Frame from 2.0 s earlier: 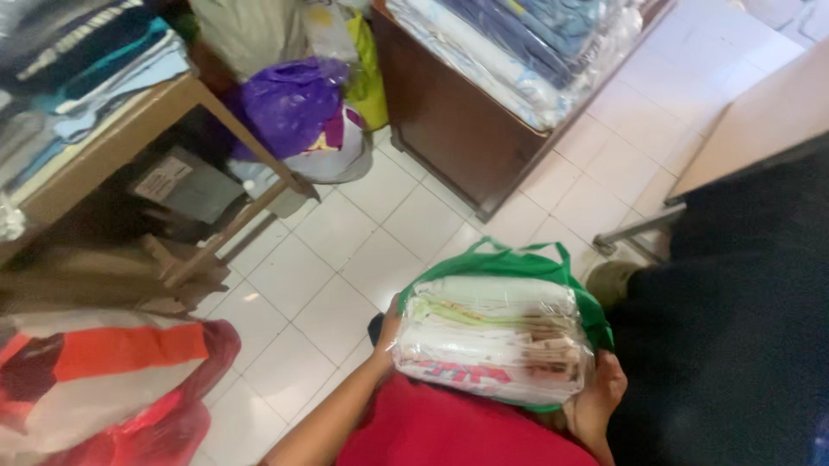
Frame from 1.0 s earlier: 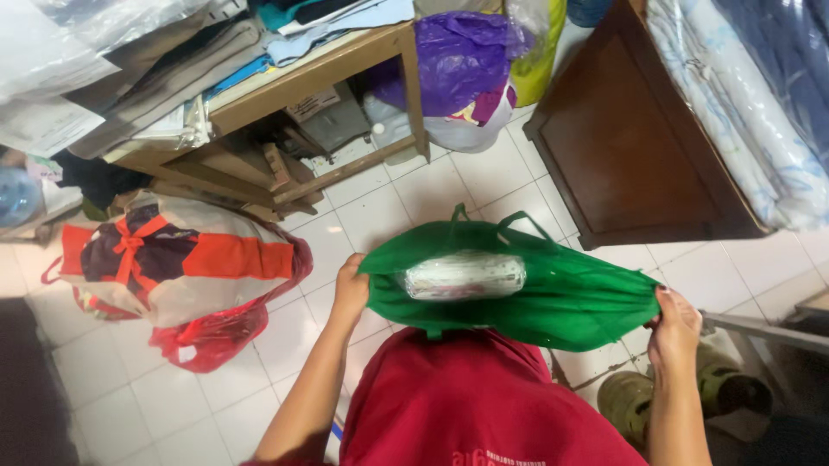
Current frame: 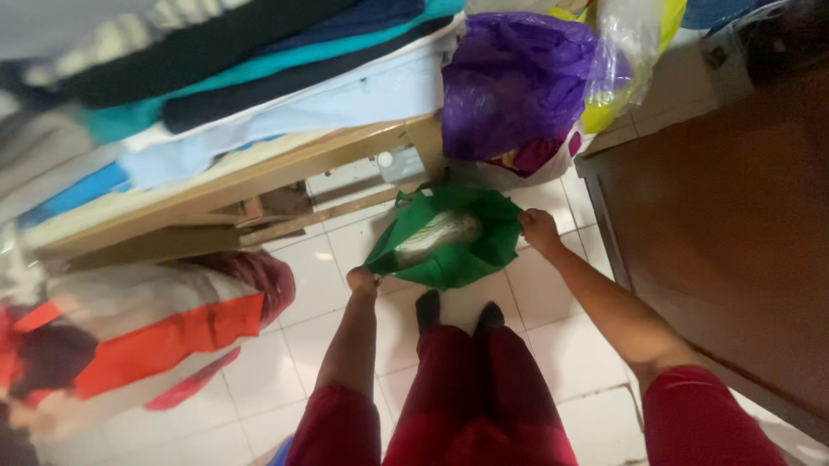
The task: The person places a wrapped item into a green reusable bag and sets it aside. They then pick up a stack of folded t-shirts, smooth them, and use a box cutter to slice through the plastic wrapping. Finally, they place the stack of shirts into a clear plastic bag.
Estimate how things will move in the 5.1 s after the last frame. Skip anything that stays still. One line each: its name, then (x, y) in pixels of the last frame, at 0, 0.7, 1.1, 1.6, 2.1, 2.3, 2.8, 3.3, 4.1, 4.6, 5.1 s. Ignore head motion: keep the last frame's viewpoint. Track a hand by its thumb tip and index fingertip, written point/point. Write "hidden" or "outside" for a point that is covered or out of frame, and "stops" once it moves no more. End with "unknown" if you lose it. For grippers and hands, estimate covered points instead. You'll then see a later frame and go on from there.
plastic-wrapped bundle of folded clothes: (437, 237) (438, 217) (443, 218) hidden hidden hidden hidden hidden hidden hidden hidden
left hand: (373, 260)/(377, 257) (356, 236)/(357, 231) (368, 238)/(330, 244) (520, 367)/(521, 352) outside outside outside outside outside unknown
right hand: (513, 203)/(512, 220) (518, 174)/(509, 181) (509, 194)/(523, 185) (587, 405)/(604, 383) outside outside outside outside outside outside outside

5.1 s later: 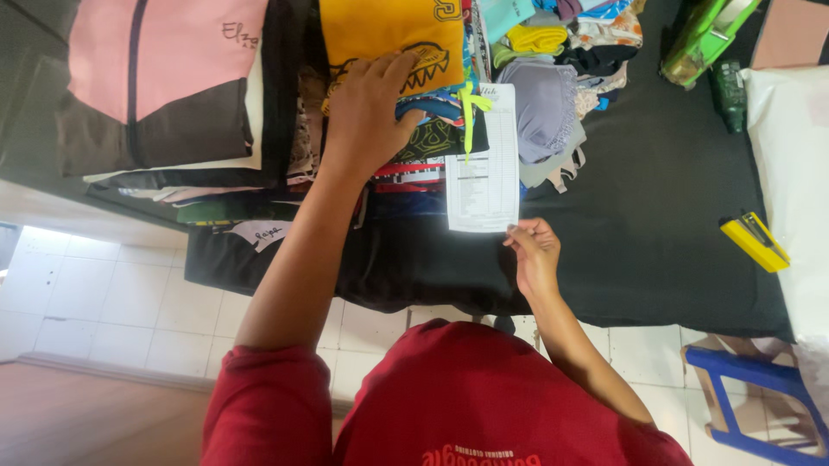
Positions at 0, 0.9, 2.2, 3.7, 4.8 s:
white paper receipt: (483, 168) (477, 157) (481, 156) (668, 157) (666, 148)
left hand: (422, 113)/(411, 52) (429, 145)/(417, 64) (428, 143)/(419, 70) (436, 147)/(423, 70) (419, 139)/(404, 68)
right hand: (514, 228)/(521, 226) (501, 213)/(501, 208) (508, 214)/(508, 209) (680, 213)/(683, 210) (668, 234)/(677, 211)

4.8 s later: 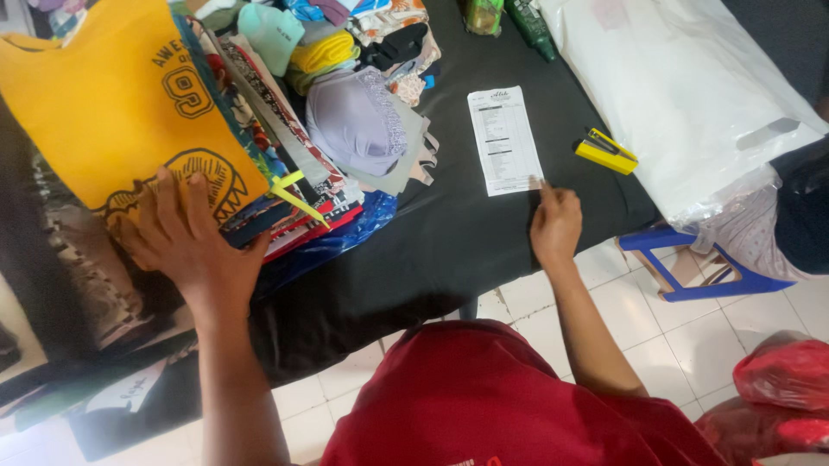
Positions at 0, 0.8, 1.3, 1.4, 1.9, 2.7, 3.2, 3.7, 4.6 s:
left hand: (265, 235)/(198, 187) (263, 239)/(192, 185) (272, 223)/(201, 163) (273, 220)/(200, 161) (271, 224)/(201, 165) (267, 224)/(196, 167) (267, 220)/(195, 159) (268, 222)/(196, 177) (359, 274)/(337, 243)
right hand: (547, 204)/(545, 182) (536, 211)/(523, 189) (271, 206)/(249, 133) (234, 178)/(205, 95) (302, 53)/outside (347, 142)/(358, 78) (341, 198)/(347, 132) (363, 253)/(370, 205) (386, 261)/(392, 225)

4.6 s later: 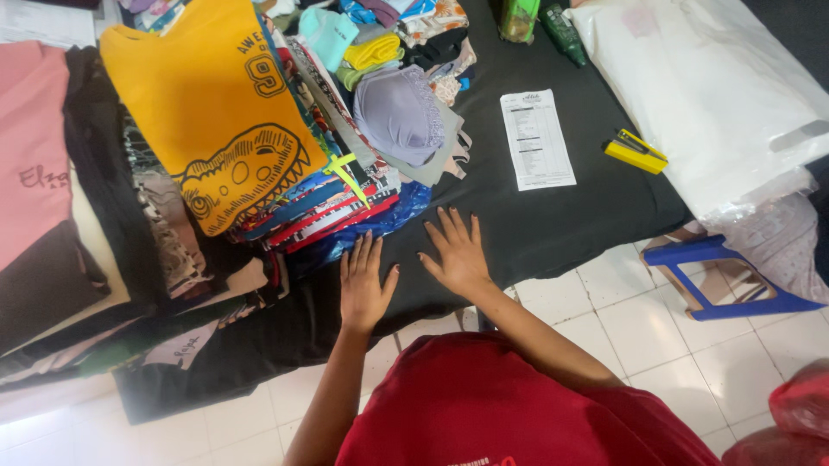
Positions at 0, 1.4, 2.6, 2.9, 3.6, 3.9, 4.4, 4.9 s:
left hand: (396, 267)/(377, 237) (375, 299)/(356, 269) (255, 293)/(218, 274) (254, 295)/(215, 274) (249, 302)/(211, 280) (257, 302)/(218, 284) (314, 298)/(287, 274) (323, 299)/(301, 274)
right hand: (422, 257)/(429, 223) (417, 242)/(421, 215) (253, 290)/(224, 260) (248, 293)/(218, 263) (244, 301)/(211, 271) (254, 306)/(220, 279) (311, 301)/(294, 269) (319, 303)/(311, 272)

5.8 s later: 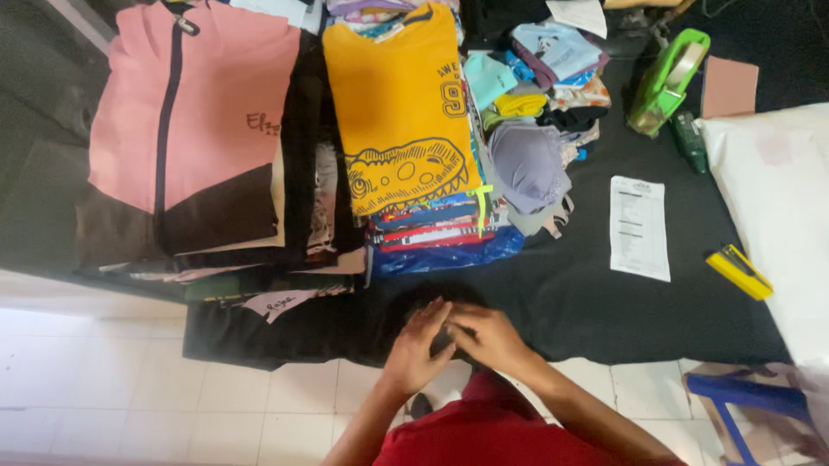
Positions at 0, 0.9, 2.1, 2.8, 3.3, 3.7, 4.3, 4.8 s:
white paper receipt: (639, 228) (639, 228) (639, 228) (639, 228) (639, 228) (626, 224) (591, 282) (597, 270)
left hand: (447, 342)/(439, 297) (450, 162)/(402, 101) (452, 172)/(410, 111) (540, 234)/(535, 179) (561, 291)/(570, 268) (511, 284)/(521, 265) (569, 253)/(579, 254) (571, 244)/(581, 243)
right hand: (448, 327)/(441, 300) (471, 134)/(479, 76) (508, 120)/(536, 67) (554, 257)/(577, 219) (625, 269)/(666, 256) (626, 261)/(657, 255) (606, 330)/(611, 320) (629, 310)/(638, 287)

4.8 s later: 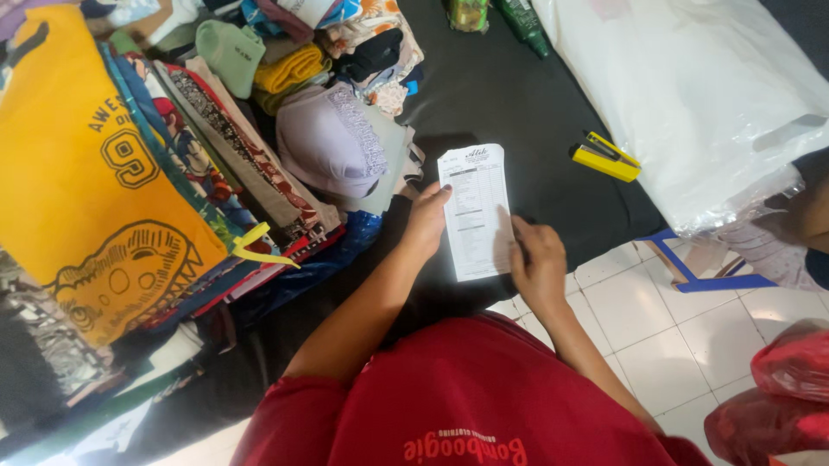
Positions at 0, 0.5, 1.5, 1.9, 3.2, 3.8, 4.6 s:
white paper receipt: (477, 212) (460, 210) (446, 205) (441, 216) stops
left hand: (448, 188)/(460, 181) (437, 188)/(447, 179) (255, 325)/(194, 344) (243, 346)/(178, 355) (244, 238)/(180, 196) (268, 285)/(197, 245) (323, 302)/(302, 282)
right hand: (516, 246)/(516, 220) (463, 217)/(454, 181) (459, 200)/(468, 164) (368, 245)/(370, 208) (263, 257)/(248, 193) (435, 235)/(440, 192) (354, 207)/(340, 162)

